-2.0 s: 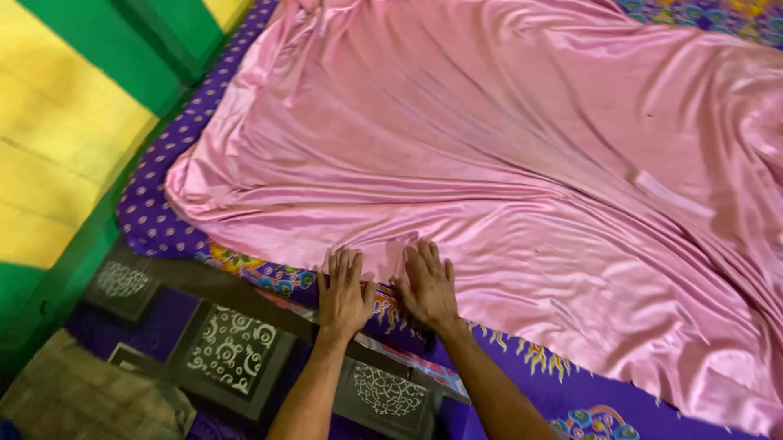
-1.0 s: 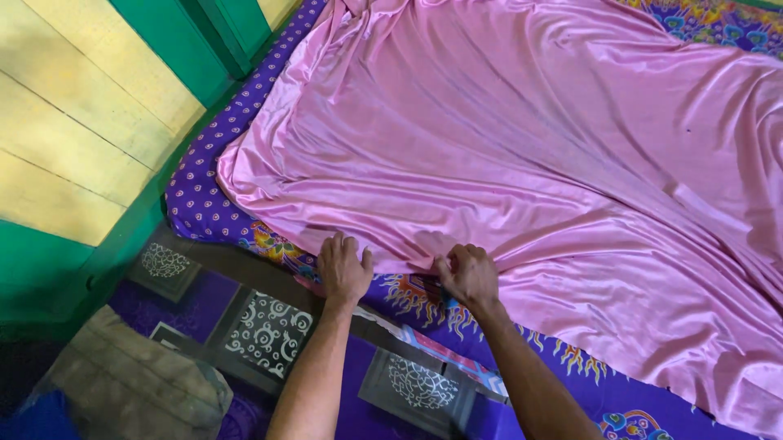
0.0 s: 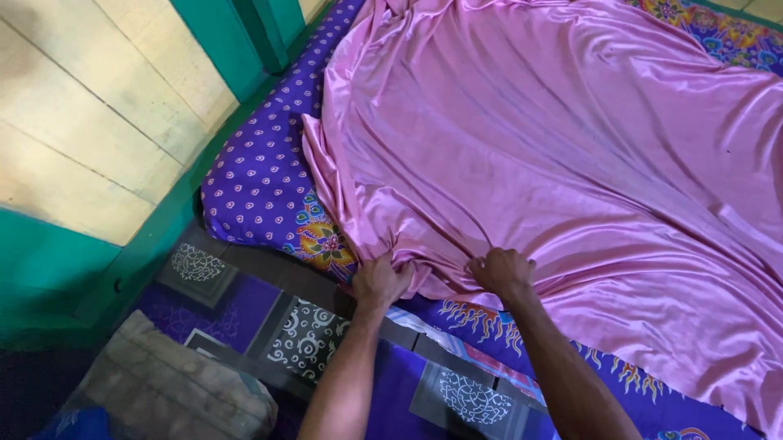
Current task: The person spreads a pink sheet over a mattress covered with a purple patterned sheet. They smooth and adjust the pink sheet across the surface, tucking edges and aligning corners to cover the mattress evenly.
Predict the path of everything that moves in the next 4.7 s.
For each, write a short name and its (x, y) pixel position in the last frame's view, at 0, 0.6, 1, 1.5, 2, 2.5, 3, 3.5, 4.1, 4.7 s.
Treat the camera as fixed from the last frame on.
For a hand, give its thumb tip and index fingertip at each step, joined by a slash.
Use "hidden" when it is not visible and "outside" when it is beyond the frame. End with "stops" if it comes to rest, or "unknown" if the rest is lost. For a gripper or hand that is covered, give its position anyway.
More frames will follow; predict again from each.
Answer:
pink satin sheet: (599, 177) (565, 144) (560, 148) (618, 159) (624, 171) (622, 169) (613, 171) (606, 166) (571, 145) (572, 148)
left hand: (410, 266)/(394, 263) (325, 207)/(323, 192) (346, 212)/(339, 211) (412, 210)/(423, 213) (381, 216)/(399, 226) (408, 217)/(410, 218) (333, 242)/(328, 240) (403, 240)/(390, 220) (396, 224)/(378, 202) (396, 223)/(377, 202)
right hand: (469, 264)/(489, 272) (397, 203)/(406, 188) (407, 203)/(415, 203) (458, 140)/(458, 145) (410, 182)/(407, 167) (450, 262)/(455, 246) (412, 266)/(408, 262) (423, 258)/(431, 224) (406, 236)/(420, 207) (404, 232)/(418, 204)

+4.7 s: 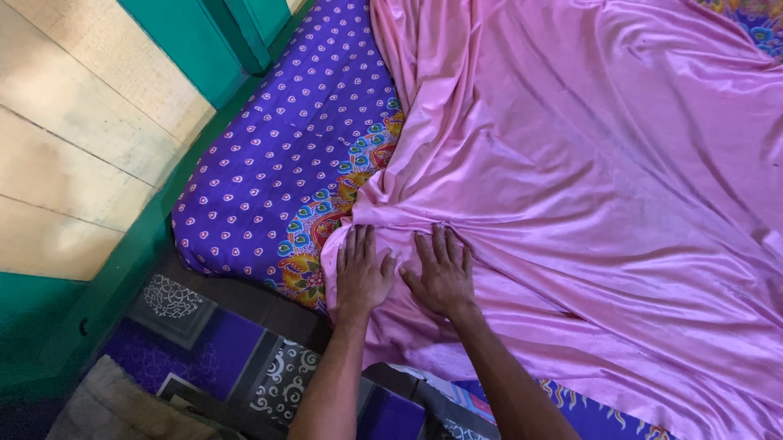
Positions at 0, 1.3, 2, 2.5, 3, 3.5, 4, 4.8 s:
pink satin sheet: (599, 177) (677, 191) (631, 173) (614, 166) (632, 163) (626, 166) (671, 182) (672, 191)
left hand: (392, 255)/(372, 230) (390, 258)/(389, 265) (388, 164)/(382, 167) (335, 139)/(331, 139) (410, 171)/(405, 149) (492, 228)/(485, 199) (597, 307)/(605, 270) (529, 267)/(531, 229)
right hand: (401, 271)/(417, 235) (420, 257)/(421, 251) (449, 207)/(459, 180) (405, 184)/(421, 160) (453, 198)/(471, 175) (552, 256)/(572, 236) (634, 299)/(671, 289) (551, 270)/(593, 265)

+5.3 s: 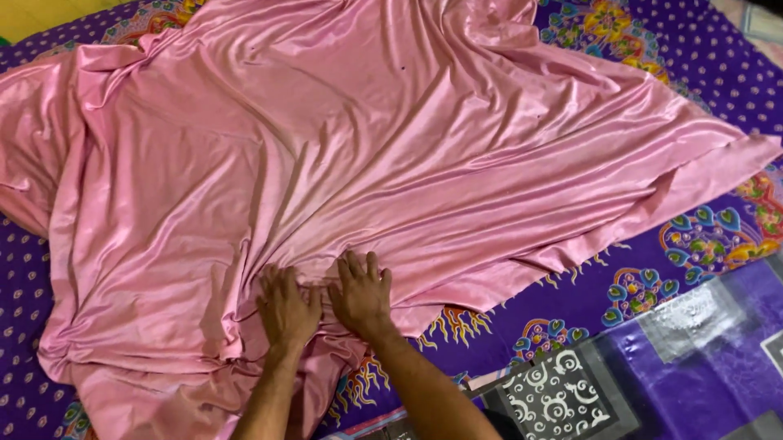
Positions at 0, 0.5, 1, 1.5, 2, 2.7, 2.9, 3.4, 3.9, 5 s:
pink satin sheet: (343, 165) (343, 161) (338, 160) (334, 163) (335, 170) (334, 179) stops
left hand: (317, 287)/(292, 267) (384, 279)/(371, 250) (370, 281)/(356, 251) (352, 280)/(339, 251) (364, 272)/(362, 265) (328, 250)/(340, 257) (315, 250)/(324, 268) (307, 253)/(315, 281) (320, 253)/(319, 283) (324, 254)/(322, 283)
right hand: (330, 286)/(340, 261) (409, 263)/(429, 234) (395, 269)/(418, 241) (376, 280)/(396, 248) (402, 274)/(405, 264) (402, 255)/(396, 256) (393, 252)/(386, 254) (376, 254)/(373, 269) (387, 256)/(398, 284) (392, 255)/(404, 283)

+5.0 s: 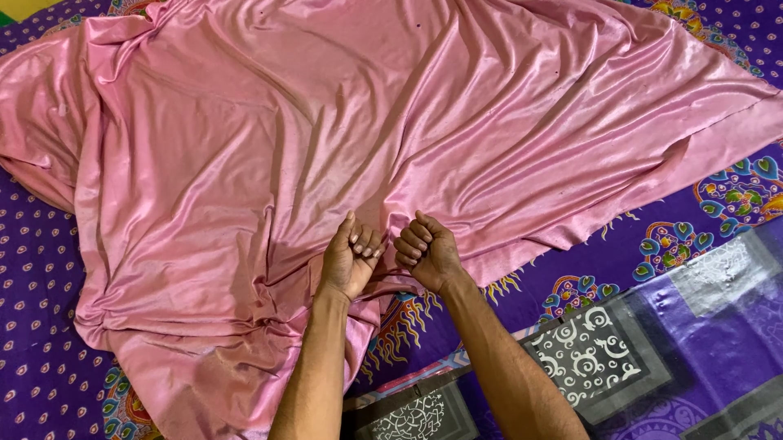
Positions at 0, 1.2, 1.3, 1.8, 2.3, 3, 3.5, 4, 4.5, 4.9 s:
pink satin sheet: (357, 137) (357, 137) (357, 137) (357, 137) (357, 137) (357, 137) (357, 137) (357, 137) (358, 124) (372, 120)
left hand: (351, 212)/(350, 242) (350, 213)/(351, 242) (350, 213)/(352, 242) (349, 213)/(352, 242) (365, 223)/(358, 223) (366, 227)/(346, 224) (373, 237)/(348, 239) (383, 237)/(380, 225) (408, 249)/(392, 215) (419, 229)/(401, 195)
right hand: (419, 213)/(432, 240) (414, 214)/(427, 241) (414, 214)/(427, 241) (415, 213)/(429, 240) (419, 214)/(432, 241) (420, 214)/(432, 242) (419, 215)/(432, 243) (412, 221)/(415, 223) (413, 234)/(426, 205) (435, 214)/(449, 186)

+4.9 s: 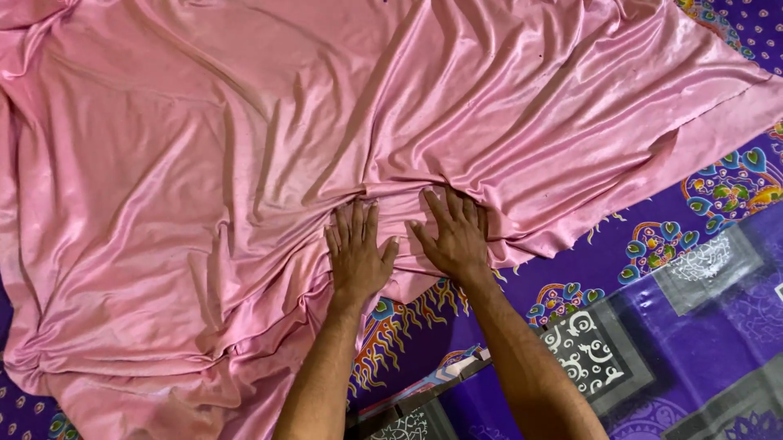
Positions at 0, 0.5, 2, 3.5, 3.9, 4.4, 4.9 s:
pink satin sheet: (336, 122) (319, 145) (243, 168) (316, 124) (284, 116) (353, 98) (405, 65)
left hand: (396, 241)/(374, 205) (341, 283)/(320, 257) (41, 428)/outside (447, 225)/(420, 199) (452, 223)/(422, 200) (482, 197)/(451, 176) (526, 174)/(481, 168)
right hand: (413, 226)/(427, 193) (394, 229)/(397, 213) (221, 339)/(216, 322) (496, 200)/(529, 179) (500, 181)/(530, 173) (548, 143)/(560, 146) (571, 119)/(577, 99)

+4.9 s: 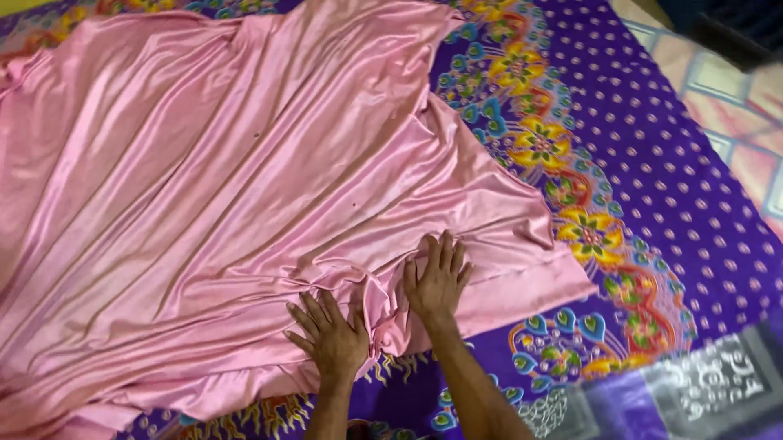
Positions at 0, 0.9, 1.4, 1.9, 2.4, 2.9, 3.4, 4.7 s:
pink satin sheet: (214, 208) (205, 239) (246, 262) (261, 258) (317, 247) (289, 271) (273, 305) (219, 319)
left hand: (358, 306)/(321, 290) (372, 315)/(334, 299) (457, 360)/(417, 328) (435, 340)/(428, 337) (490, 311)/(475, 297) (474, 340)/(469, 342) (436, 354)/(438, 355) (390, 364)/(411, 358)
right hand: (409, 259)/(431, 235) (428, 272)/(446, 238) (524, 293)/(543, 272) (551, 269)/(576, 264) (699, 222)/(733, 219) (527, 312)/(529, 292) (481, 322)/(485, 306) (395, 342)/(385, 311)

